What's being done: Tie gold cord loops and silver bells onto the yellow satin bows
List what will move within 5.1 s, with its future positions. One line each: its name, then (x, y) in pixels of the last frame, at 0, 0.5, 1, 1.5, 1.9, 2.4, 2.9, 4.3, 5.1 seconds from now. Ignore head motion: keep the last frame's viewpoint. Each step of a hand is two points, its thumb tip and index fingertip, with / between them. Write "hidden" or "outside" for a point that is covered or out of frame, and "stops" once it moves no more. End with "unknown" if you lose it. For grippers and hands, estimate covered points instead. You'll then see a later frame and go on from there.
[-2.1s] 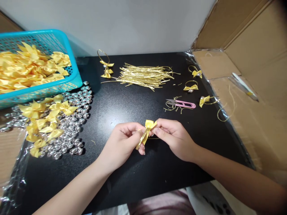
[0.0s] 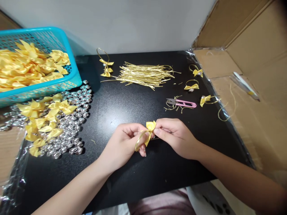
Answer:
yellow satin bow with gold cord loop: (149, 130) (149, 132) (148, 130) (147, 128) (146, 126) (147, 127) (148, 127) (148, 102) (164, 123)
left hand: (156, 136)/(150, 143) (152, 136)/(148, 145) (152, 133)/(147, 145) (152, 130)/(147, 142) (146, 127)/(146, 138) (146, 130)/(146, 135) (146, 131)/(147, 138) (147, 103)/(144, 112) (162, 123)/(156, 132)
right hand: (154, 130)/(155, 141) (152, 132)/(153, 141) (152, 130)/(154, 140) (153, 128)/(154, 131) (166, 118)/(164, 115) (153, 128)/(152, 129) (152, 128)/(149, 134) unknown

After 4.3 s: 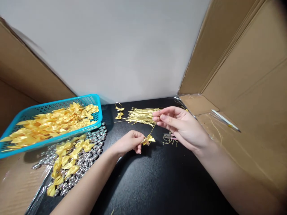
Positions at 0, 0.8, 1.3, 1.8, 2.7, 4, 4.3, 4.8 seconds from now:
yellow satin bow with gold cord loop: (148, 140) (159, 156) (162, 156) (162, 156) (161, 159) (152, 142) (149, 133) (148, 134)
left hand: (149, 139)/(147, 147) (161, 157)/(157, 166) (162, 158)/(158, 166) (161, 157)/(158, 165) (160, 162)/(158, 167) (151, 141)/(152, 151) (146, 135)/(149, 135) (146, 132)/(144, 128)
right hand: (159, 115)/(161, 114) (162, 107)/(164, 103) (160, 109)/(161, 106) (156, 113)/(158, 113) (154, 120)/(157, 119) (150, 140)/(152, 140) (147, 131)/(154, 135) (147, 132)/(152, 135)

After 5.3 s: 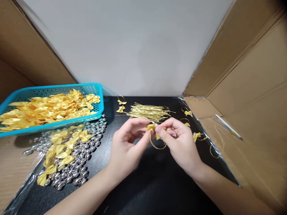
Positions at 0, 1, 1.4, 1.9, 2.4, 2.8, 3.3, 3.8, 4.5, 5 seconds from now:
left hand: (154, 133)/(150, 125) (149, 131)/(156, 132) (151, 135)/(154, 134) (153, 136)/(151, 135) (156, 134)/(154, 134) (157, 133)/(155, 136) (157, 133)/(154, 137) (157, 136)/(154, 138) (158, 135)/(153, 137) (156, 135)/(151, 135)
right hand: (154, 129)/(159, 132) (164, 124)/(167, 122) (159, 129)/(162, 128) (161, 132)/(164, 133) (163, 132)/(165, 136) (165, 131)/(169, 135) (161, 132)/(170, 135) (155, 138)/(170, 132) (156, 139)/(169, 131) (156, 135)/(169, 131)

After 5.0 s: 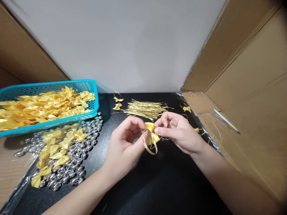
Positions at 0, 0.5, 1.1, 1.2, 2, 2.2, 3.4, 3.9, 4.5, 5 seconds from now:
left hand: (153, 132)/(147, 133) (148, 132)/(147, 135) (150, 133)/(149, 134) (151, 134)/(149, 134) (156, 137)/(150, 136) (153, 134)/(149, 134) (151, 132)/(146, 132) (154, 135)/(146, 133) (154, 134)/(146, 133) (152, 132)/(147, 131)

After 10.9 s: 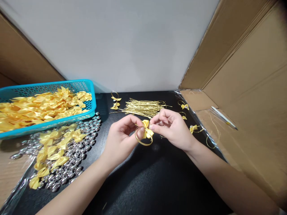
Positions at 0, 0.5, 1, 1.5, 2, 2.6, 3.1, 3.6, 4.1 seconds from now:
left hand: (151, 130)/(143, 131) (153, 132)/(145, 131) (153, 132)/(146, 130) (152, 133)/(145, 131) (153, 131)/(145, 132) (148, 126)/(140, 128) (152, 131)/(146, 131) (154, 135)/(150, 134) (155, 135)/(153, 136)
right hand: (146, 128)/(166, 126) (149, 130)/(166, 125) (149, 129)/(166, 124) (148, 130)/(166, 125) (147, 130)/(165, 125) (148, 126)/(148, 122) (154, 121)/(152, 116) (151, 135)/(152, 136) (153, 135)/(156, 138)

